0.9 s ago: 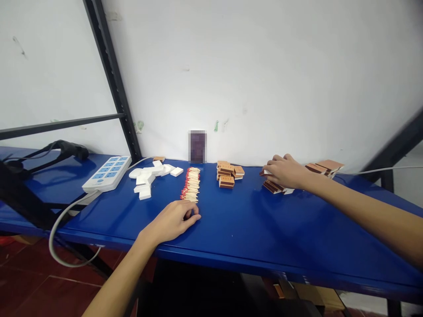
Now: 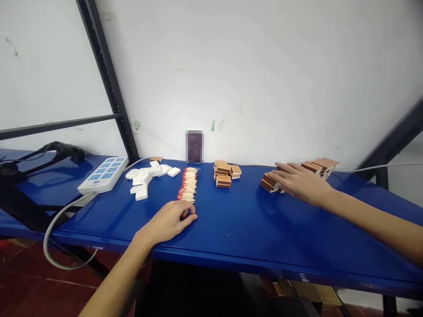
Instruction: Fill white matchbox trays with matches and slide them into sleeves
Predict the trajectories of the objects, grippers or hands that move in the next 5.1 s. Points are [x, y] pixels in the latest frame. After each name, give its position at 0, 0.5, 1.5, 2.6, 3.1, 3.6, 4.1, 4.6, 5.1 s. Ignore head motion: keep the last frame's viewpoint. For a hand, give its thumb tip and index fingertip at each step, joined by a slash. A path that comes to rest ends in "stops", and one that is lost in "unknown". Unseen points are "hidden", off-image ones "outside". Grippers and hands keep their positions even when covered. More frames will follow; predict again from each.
white matchbox tray: [137, 188] [137, 188] [141, 190] [189, 215] [191, 225] stops
orange matchbox sleeve: [223, 179] [223, 179] [222, 180] [227, 199] stops
left hand: [197, 215]/[193, 218] [196, 215]/[193, 218] [145, 192]/[149, 184] [191, 208]/[204, 206] [176, 204]/[185, 205] [162, 192]/[164, 199] [165, 191]/[163, 195] [178, 200]/[168, 210] [169, 208]/[173, 211]
right hand: [282, 181]/[267, 176] [274, 185]/[261, 184] [226, 184]/[221, 185] [199, 204]/[197, 205] [198, 204]/[197, 208] [195, 206]/[192, 208] [195, 207]/[196, 210] [194, 206]/[189, 207] [195, 205]/[191, 209]

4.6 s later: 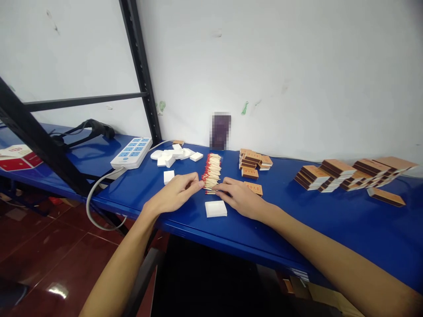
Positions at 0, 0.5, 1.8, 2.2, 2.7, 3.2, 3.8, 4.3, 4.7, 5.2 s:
left hand: [204, 183]/[192, 192] [193, 190]/[197, 194] [203, 194]/[209, 189] [202, 194]/[210, 189] [203, 194]/[211, 187] [203, 194]/[212, 188] [201, 189]/[209, 190] [204, 189]/[208, 191] [203, 190]/[209, 192] [201, 192]/[209, 192]

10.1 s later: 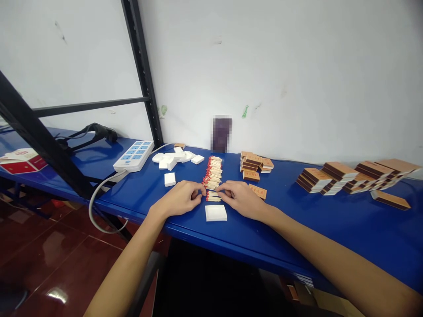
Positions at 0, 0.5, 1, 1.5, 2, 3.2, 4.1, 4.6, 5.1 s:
left hand: [199, 197]/[206, 199] [199, 196]/[205, 198] [200, 196]/[208, 192] [201, 196]/[212, 191] [201, 197]/[211, 192] [201, 197]/[211, 193] [209, 197]/[211, 195] [213, 197]/[212, 196] [213, 197]/[210, 199]

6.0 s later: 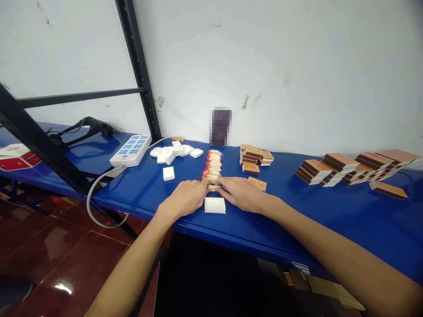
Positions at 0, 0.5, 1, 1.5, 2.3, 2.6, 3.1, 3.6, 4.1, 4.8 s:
small bunch of red-tipped matches: [213, 188] [213, 187] [216, 202] [215, 205] stops
left hand: [212, 189]/[205, 189] [210, 190]/[206, 190] [213, 204]/[210, 209] [212, 211]/[212, 208] [218, 215]/[211, 207] [218, 214]/[211, 206] [217, 214]/[210, 206] [214, 200]/[208, 193] [203, 187]/[208, 181] [203, 188]/[209, 182]
right hand: [218, 189]/[221, 192] [220, 190]/[222, 193] [220, 207]/[223, 212] [221, 203]/[224, 210] [218, 201]/[224, 206] [218, 202]/[226, 207] [220, 202]/[221, 204] [222, 186]/[222, 188] [219, 185]/[215, 187] [219, 188]/[218, 190]

